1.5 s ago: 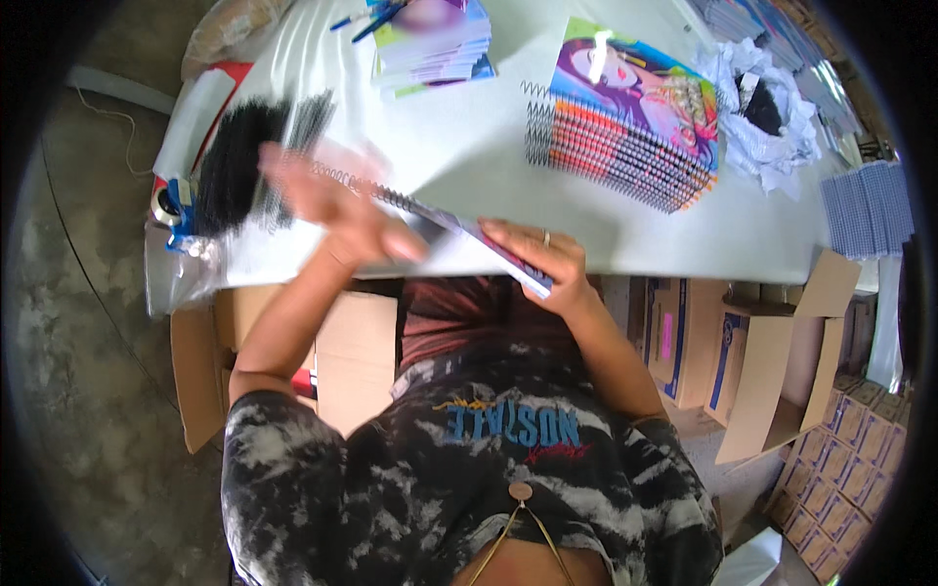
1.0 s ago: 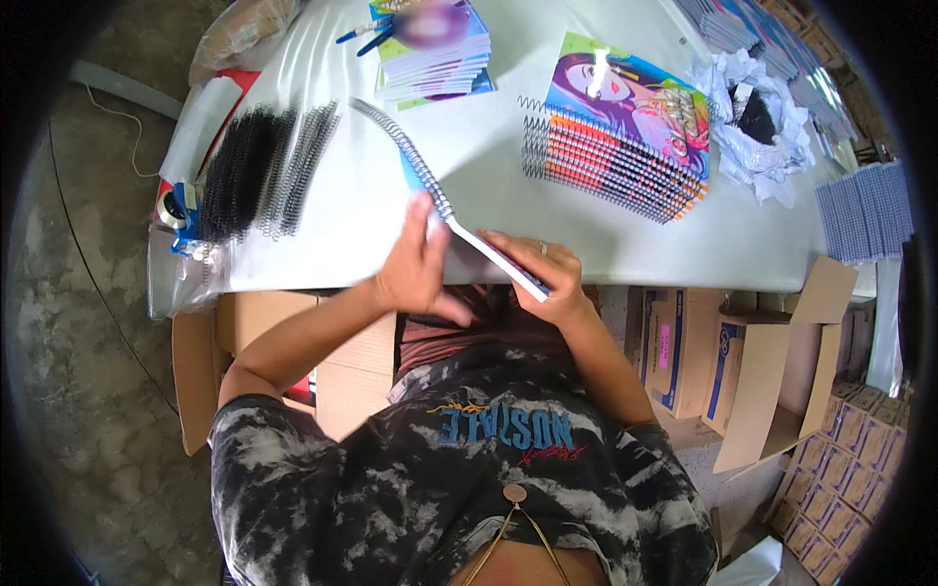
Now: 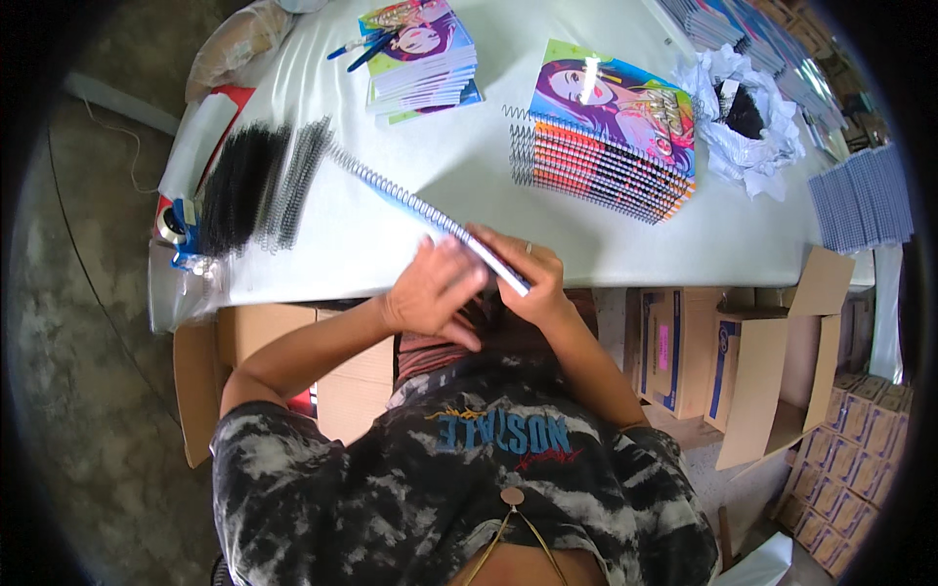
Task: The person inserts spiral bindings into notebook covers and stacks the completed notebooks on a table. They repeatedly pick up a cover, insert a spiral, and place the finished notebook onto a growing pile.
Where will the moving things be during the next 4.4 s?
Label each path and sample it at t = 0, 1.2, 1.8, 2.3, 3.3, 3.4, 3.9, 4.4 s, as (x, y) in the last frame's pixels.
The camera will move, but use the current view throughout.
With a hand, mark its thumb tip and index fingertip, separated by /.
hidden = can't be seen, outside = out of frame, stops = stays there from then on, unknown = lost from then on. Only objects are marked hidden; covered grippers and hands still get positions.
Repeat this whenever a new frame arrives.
colorful notebook with girl cover: (440, 224) (434, 197) (404, 237) (392, 236) (406, 260) (412, 260) (472, 116) (630, 105)
black spiral coil: (399, 193) (460, 191) (422, 189) (390, 179) (436, 230) (436, 237) (545, 41) (635, 61)
left hand: (470, 352)/(477, 268) (514, 329)/(452, 200) (364, 225)/(355, 210) (357, 189)/(358, 174) (391, 230)/(399, 207) (393, 230)/(396, 219) (381, 96)/(383, 75) (538, 107)/(524, 91)
right hand: (479, 263)/(474, 230) (439, 337)/(452, 209) (399, 223)/(404, 189) (364, 207)/(363, 158) (427, 242)/(425, 213) (430, 245)/(428, 220) (734, 161)/(739, 136) (724, 168)/(708, 144)

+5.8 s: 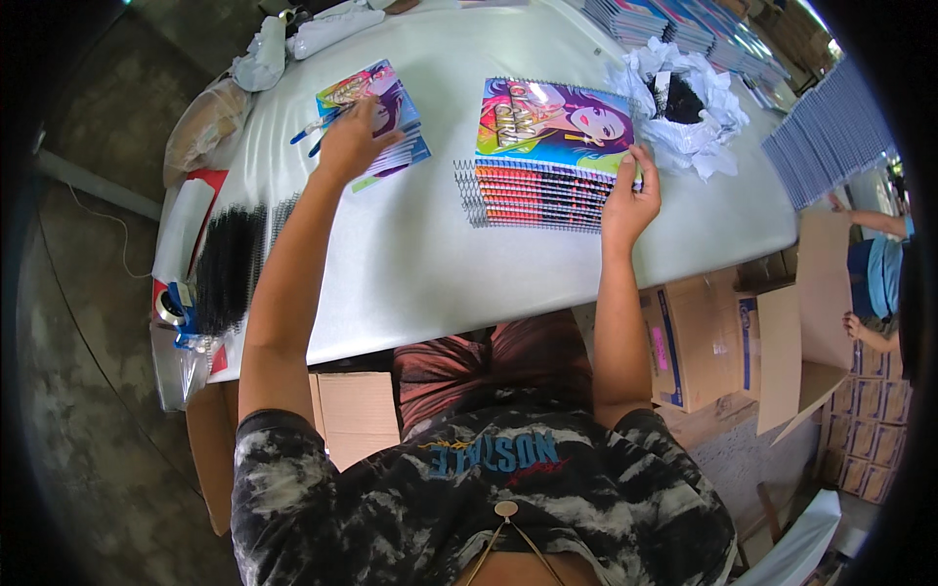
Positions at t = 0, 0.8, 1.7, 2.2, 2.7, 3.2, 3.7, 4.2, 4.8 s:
colorful notebook with girl cover: (366, 103) (348, 30) (458, 285) (456, 285) (457, 288) (454, 277) (444, 260) stops
colorful notebook with girl cover: hidden (401, 108) (410, 101) (362, 107) (363, 116) stops
blue pens: (315, 132) (315, 132) (315, 132) (315, 132) (295, 157) (340, 119) stops
left hand: (383, 127)/(382, 114) (289, 19)/(278, 9) (423, 137)/(412, 86) (374, 149)/(363, 125) (296, 162)/(289, 176) (335, 109)/(328, 112) (399, 278)/(399, 262) (289, 242)/(278, 245) (287, 250)/(274, 261)
right hand: (627, 160)/(631, 148) (631, 169)/(649, 146) (500, 293)/(492, 279) (502, 299)/(492, 283) (500, 297)/(491, 283) (498, 289)/(497, 279) (484, 267)/(485, 251) (490, 258)/(482, 236) (493, 259)/(485, 236)

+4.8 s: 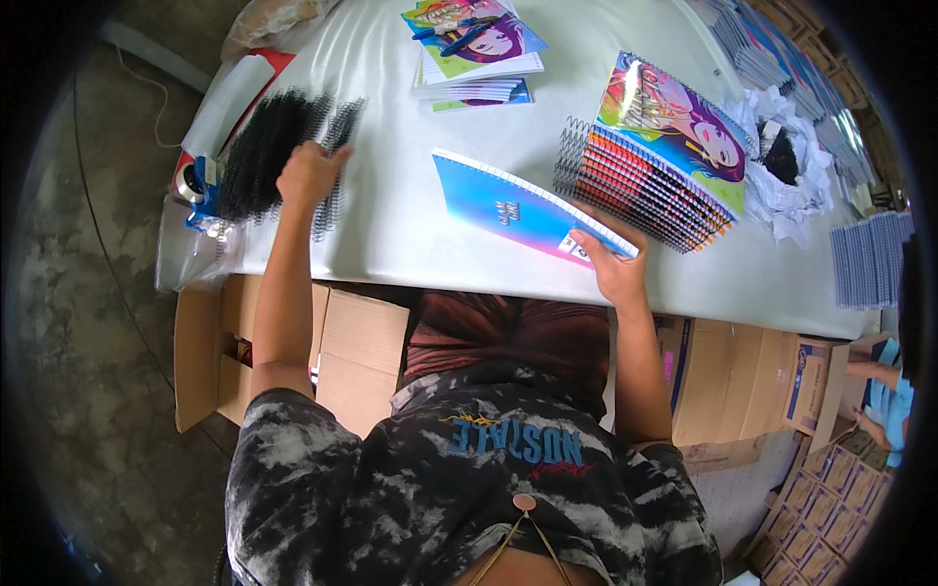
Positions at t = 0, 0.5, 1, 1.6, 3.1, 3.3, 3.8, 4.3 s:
black spiral coil: hidden hidden hidden (319, 170) (372, 160) (409, 153) (416, 153) (415, 161)
left hand: (339, 150)/(320, 158) (305, 147)/(293, 152) (320, 151)/(301, 160) (322, 153)/(307, 162) (423, 176)/(441, 142) (434, 154)/(442, 132) (437, 167)/(449, 140) (464, 190)/(453, 115)
right hand: (573, 233)/(573, 206) (574, 232)/(574, 204) (576, 234)/(578, 206) (576, 232)/(576, 207) (573, 247)/(568, 223) (570, 248)/(562, 222) (567, 254)/(559, 225) (560, 260)/(552, 231)

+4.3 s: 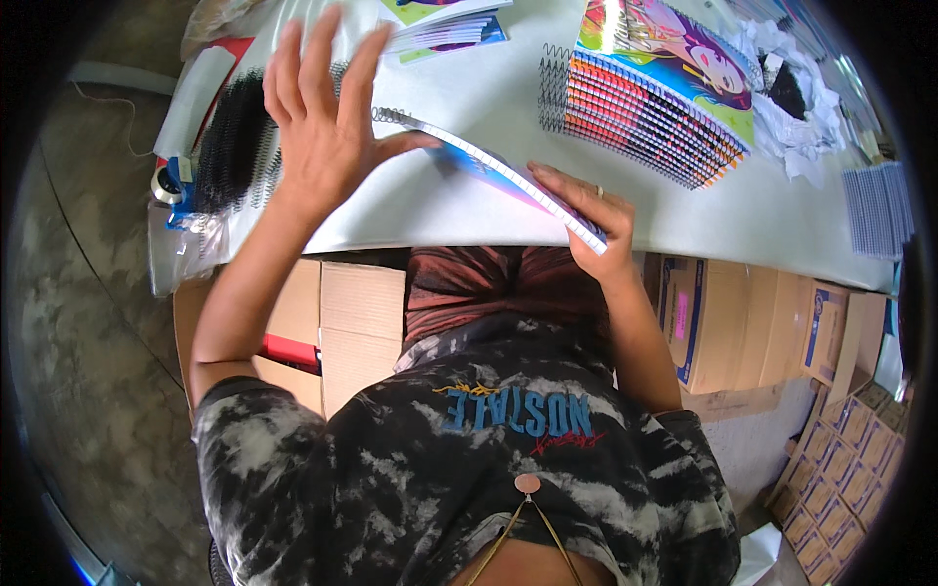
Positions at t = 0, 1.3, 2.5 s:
colorful notebook with girl cover: (498, 171) (463, 215) (453, 174)
black spiral coil: (375, 114) (360, 150) (419, 172)
left hand: (437, 138)/(409, 58) (472, 239)/(421, 148) (492, 238)/(410, 83)
right hand: (554, 203)/(541, 171) (497, 227)/(488, 195) (478, 220)/(462, 178)

